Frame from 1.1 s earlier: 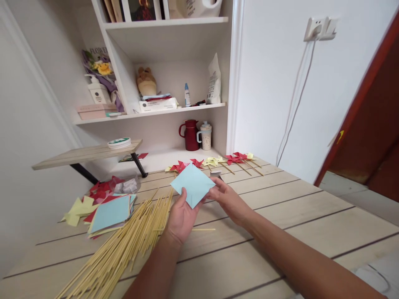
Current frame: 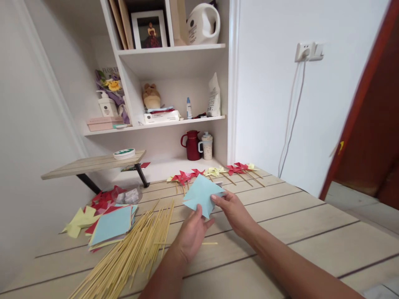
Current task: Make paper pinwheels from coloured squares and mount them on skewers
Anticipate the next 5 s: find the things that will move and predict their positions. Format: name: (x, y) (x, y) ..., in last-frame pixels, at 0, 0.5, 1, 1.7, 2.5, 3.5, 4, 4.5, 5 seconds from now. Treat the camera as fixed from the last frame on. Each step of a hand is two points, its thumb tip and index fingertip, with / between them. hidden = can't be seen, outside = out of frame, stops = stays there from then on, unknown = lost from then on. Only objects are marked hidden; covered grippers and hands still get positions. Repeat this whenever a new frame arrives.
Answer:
light blue paper square: (203, 195) (217, 203) (215, 211) (224, 225) (202, 206) (200, 203) (201, 202) (202, 203) (199, 200)
left hand: (201, 203)/(208, 197) (185, 195)/(207, 196) (200, 203)/(212, 198) (208, 210)/(222, 214) (199, 203)/(201, 201) (202, 203)/(206, 204) (199, 201)/(203, 199) stops
right hand: (212, 196)/(210, 194) (221, 192)/(220, 193) (218, 198)/(216, 200) (219, 210)/(214, 209) (214, 207)/(206, 207) (209, 210)/(211, 212) (208, 215)/(208, 216) (208, 213)/(211, 214) (208, 205)/(212, 207)

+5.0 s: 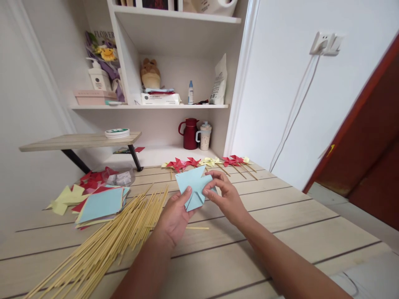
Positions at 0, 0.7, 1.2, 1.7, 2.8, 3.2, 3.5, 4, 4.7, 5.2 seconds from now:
light blue paper square: (194, 185) (196, 186) (196, 185) (200, 192) (202, 199) (207, 183) (208, 182) (200, 188) (191, 188) (193, 188)
left hand: (194, 188)/(197, 185) (204, 192)/(204, 188) (199, 193)/(199, 196) (194, 196)/(197, 198) (190, 199)/(201, 196) (179, 179)/(174, 171) (204, 193)/(197, 181) (201, 191)/(199, 189) (190, 187)/(190, 186) (191, 187)/(191, 186)
right hand: (203, 191)/(206, 193) (206, 189)/(210, 194) (205, 191)/(207, 188) (200, 198)/(200, 184) (204, 195)/(199, 195) (207, 184)/(206, 185) (208, 184)/(206, 184) (203, 190)/(201, 190) (212, 183)/(210, 170) (212, 190)/(209, 181)

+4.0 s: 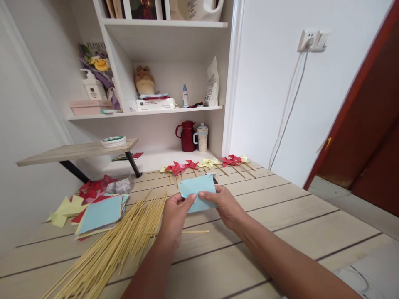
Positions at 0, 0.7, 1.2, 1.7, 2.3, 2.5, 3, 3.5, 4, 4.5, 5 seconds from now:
light blue paper square: (198, 192) (188, 192) (190, 192) (190, 195) (192, 194) (193, 194) (192, 195) (194, 191) (197, 192) (201, 197) (205, 191)
left hand: (198, 195)/(197, 192) (187, 191)/(188, 190) (188, 191)/(188, 190) (189, 192)/(191, 192) (195, 194)/(195, 193) (196, 194)/(196, 193) (197, 196)/(197, 193) (200, 198)/(198, 194) (196, 198)/(198, 196) (198, 199)/(203, 198) (199, 195)/(188, 177)
right hand: (199, 194)/(198, 193) (208, 186)/(206, 173) (209, 193)/(205, 184) (206, 199)/(199, 194) (200, 201)/(200, 202) (200, 200)/(201, 201) (200, 201)/(203, 201) (200, 200)/(204, 201) (203, 198)/(207, 171) (199, 203)/(202, 199) (203, 195)/(202, 194)

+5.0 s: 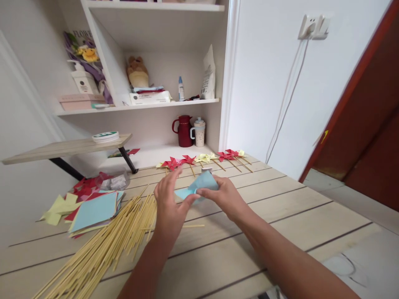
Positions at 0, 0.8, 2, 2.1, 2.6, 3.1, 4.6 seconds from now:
light blue paper square: (199, 187) (197, 187) (176, 184) (178, 186) (176, 188) (181, 184) (186, 191)
left hand: (193, 191)/(181, 173) (195, 190)/(194, 185) (173, 184)/(172, 185) (174, 185)/(174, 186) (178, 186)/(179, 188) (178, 183)/(181, 183) (184, 188)/(185, 190)
right hand: (197, 191)/(196, 190) (197, 191)/(196, 190) (191, 200)/(184, 186) (189, 201)/(182, 192) (187, 195)/(186, 197) (196, 184)/(198, 166) (199, 201)/(195, 195)

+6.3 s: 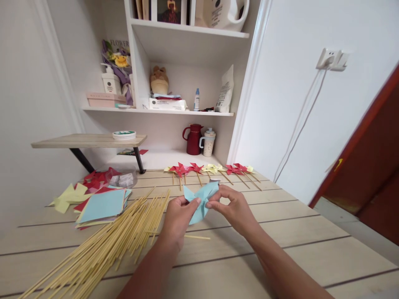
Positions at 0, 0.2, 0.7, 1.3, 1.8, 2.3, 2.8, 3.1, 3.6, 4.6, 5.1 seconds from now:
light blue paper square: (201, 200) (201, 201) (203, 197) (203, 196) (198, 197) (203, 202) (204, 203) (209, 195) (208, 198) (205, 201) (192, 198)
left hand: (203, 198)/(202, 200) (204, 198)/(203, 202) (207, 200)/(206, 199) (207, 200)/(205, 199) (197, 196)/(196, 198) (201, 201)/(204, 205) (204, 201)/(205, 202) (183, 185)/(179, 173) (209, 200)/(205, 193) (206, 199)/(203, 200) (191, 195)/(188, 197)
right hand: (205, 203)/(211, 207) (205, 203)/(212, 207) (205, 202)/(212, 206) (205, 202)/(210, 205) (214, 191)/(214, 180) (205, 204)/(204, 193) (208, 203)/(205, 203) (211, 195)/(211, 198) (210, 197)/(209, 199) (206, 202)/(209, 204) (213, 190)/(207, 186)

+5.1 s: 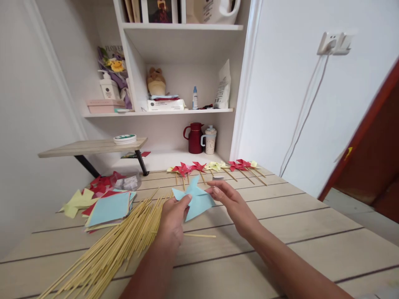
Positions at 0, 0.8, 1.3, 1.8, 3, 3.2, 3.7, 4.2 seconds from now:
light blue paper square: (195, 198) (195, 198) (197, 200) (202, 202) stops
left hand: (193, 195)/(191, 197) (196, 196)/(194, 195) (201, 199)/(199, 198) (202, 199)/(199, 198) (202, 201)/(203, 200) (202, 200)/(199, 201) (204, 202)/(204, 199) (204, 199)/(202, 200)
right hand: (214, 189)/(208, 185) (210, 205)/(207, 201) (207, 208)/(205, 208) (214, 195)/(211, 196) (217, 204)/(209, 204) (217, 205)/(209, 200) (219, 200)/(209, 197) (211, 209)/(207, 178)

